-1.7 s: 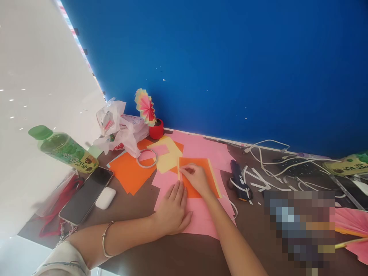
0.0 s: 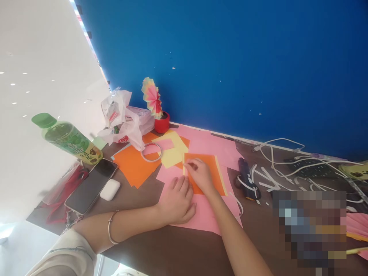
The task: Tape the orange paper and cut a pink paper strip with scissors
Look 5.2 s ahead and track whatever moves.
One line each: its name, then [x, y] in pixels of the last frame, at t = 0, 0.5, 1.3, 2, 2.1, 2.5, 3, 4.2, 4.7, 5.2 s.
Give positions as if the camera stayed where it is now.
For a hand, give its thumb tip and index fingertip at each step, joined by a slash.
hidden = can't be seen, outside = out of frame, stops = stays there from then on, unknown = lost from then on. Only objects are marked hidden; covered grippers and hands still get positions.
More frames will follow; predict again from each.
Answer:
orange paper with yellow edge: [204, 174] [204, 174] [204, 174] [204, 174] [204, 174] [204, 174] [202, 178] [189, 201] [187, 197] [186, 197]
left hand: [194, 203]/[191, 185] [194, 200]/[189, 177] [194, 202]/[190, 179] [194, 201]/[189, 178] [194, 201]/[190, 178] [193, 200]/[190, 178] [192, 198]/[188, 179] [182, 175]/[179, 173] [178, 169]/[176, 169] [176, 169]/[178, 169]
right hand: [186, 163]/[186, 167] [186, 164]/[185, 163] [183, 160]/[185, 162] [184, 160]/[185, 162] [183, 159]/[185, 162] [182, 156]/[188, 159] [185, 150]/[186, 153] [200, 180]/[200, 180] [209, 182]/[208, 178] [214, 182]/[210, 178]

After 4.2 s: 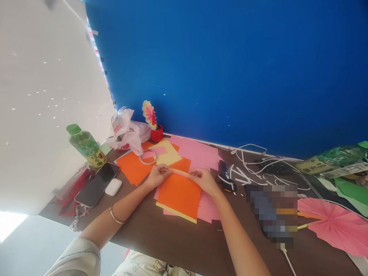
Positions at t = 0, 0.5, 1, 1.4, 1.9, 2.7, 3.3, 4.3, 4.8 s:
orange paper with yellow edge: [180, 195] [178, 192] [177, 192] [180, 200] [170, 156] [179, 178] [181, 186] [177, 173] [176, 170]
pink paper strip: [156, 152] [156, 152] [156, 152] [156, 152] [156, 152] [156, 152] [156, 152] [183, 141] [201, 152]
thin white tape roll: [148, 157] [148, 157] [148, 157] [148, 157] [148, 157] [148, 157] [148, 157] [177, 147] [181, 151]
left hand: [173, 171]/[171, 172] [169, 166]/[168, 168] [168, 167]/[170, 168] [174, 178]/[176, 178] [153, 159]/[155, 159] [164, 173]/[171, 172] [165, 176]/[174, 174] [162, 171]/[166, 162] [167, 166]/[166, 158]
right hand: [187, 175]/[188, 176] [194, 176]/[194, 175] [197, 175]/[195, 175] [197, 175]/[193, 173] [235, 172]/[229, 171] [207, 178]/[202, 175] [220, 173]/[214, 167] [193, 144]/[189, 146] [219, 162]/[212, 160]

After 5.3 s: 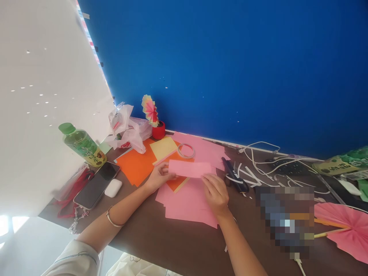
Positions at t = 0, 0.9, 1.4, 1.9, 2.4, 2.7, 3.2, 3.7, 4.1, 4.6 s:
pink paper strip: [190, 169] [189, 170] [188, 178] [175, 163] [178, 167] [179, 167] stops
black utility knife: [232, 172] [232, 172] [232, 172] [233, 172] [244, 174] stops
curved white tape backing strip: [236, 224] [236, 224] [236, 224] [236, 224] [236, 224] [236, 224] [236, 224] [249, 197] [259, 177] hidden
left hand: [176, 174]/[174, 168] [174, 170]/[174, 166] [177, 178]/[176, 175] [173, 172]/[166, 170] [173, 174]/[170, 172] [173, 174]/[171, 173] [173, 175]/[171, 173] [173, 174]/[172, 172] [174, 175]/[172, 173] [173, 175]/[175, 176]
right hand: [207, 182]/[199, 177] [207, 179]/[203, 176] [207, 178]/[203, 175] [237, 179]/[236, 176] [244, 177]/[246, 174] [246, 180]/[244, 176] [247, 177]/[269, 170] unknown

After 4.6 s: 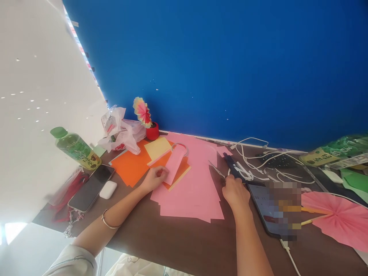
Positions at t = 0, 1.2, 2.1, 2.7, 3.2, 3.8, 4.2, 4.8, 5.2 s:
pink paper strip: [175, 165] [176, 151] stops
dark-handled scissors: [223, 176] [202, 168] [185, 178] stops
left hand: [166, 174]/[168, 175] [176, 166]/[176, 159] stops
right hand: [229, 183]/[228, 180] [195, 173]/[196, 175] [184, 180]/[183, 190] stops

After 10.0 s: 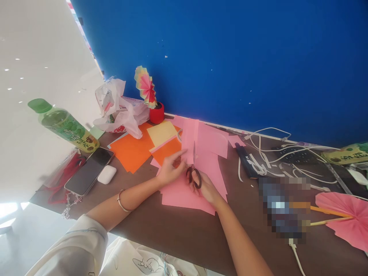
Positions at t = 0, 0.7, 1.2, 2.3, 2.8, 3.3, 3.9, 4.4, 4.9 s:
pink paper strip: [190, 140] [189, 141] [190, 142] [192, 144] [191, 144] [191, 144] [183, 150] stops
dark-handled scissors: [193, 165] [194, 165] [194, 165] [195, 167] [195, 167] [196, 166] [193, 171] stops
left hand: [186, 160]/[188, 150] [186, 160]/[187, 151] [186, 161]/[188, 151] [187, 162]/[190, 153] [187, 162]/[189, 153] [187, 162]/[189, 153] [187, 154]/[187, 151] [188, 157]/[187, 160] [187, 156]/[186, 161]

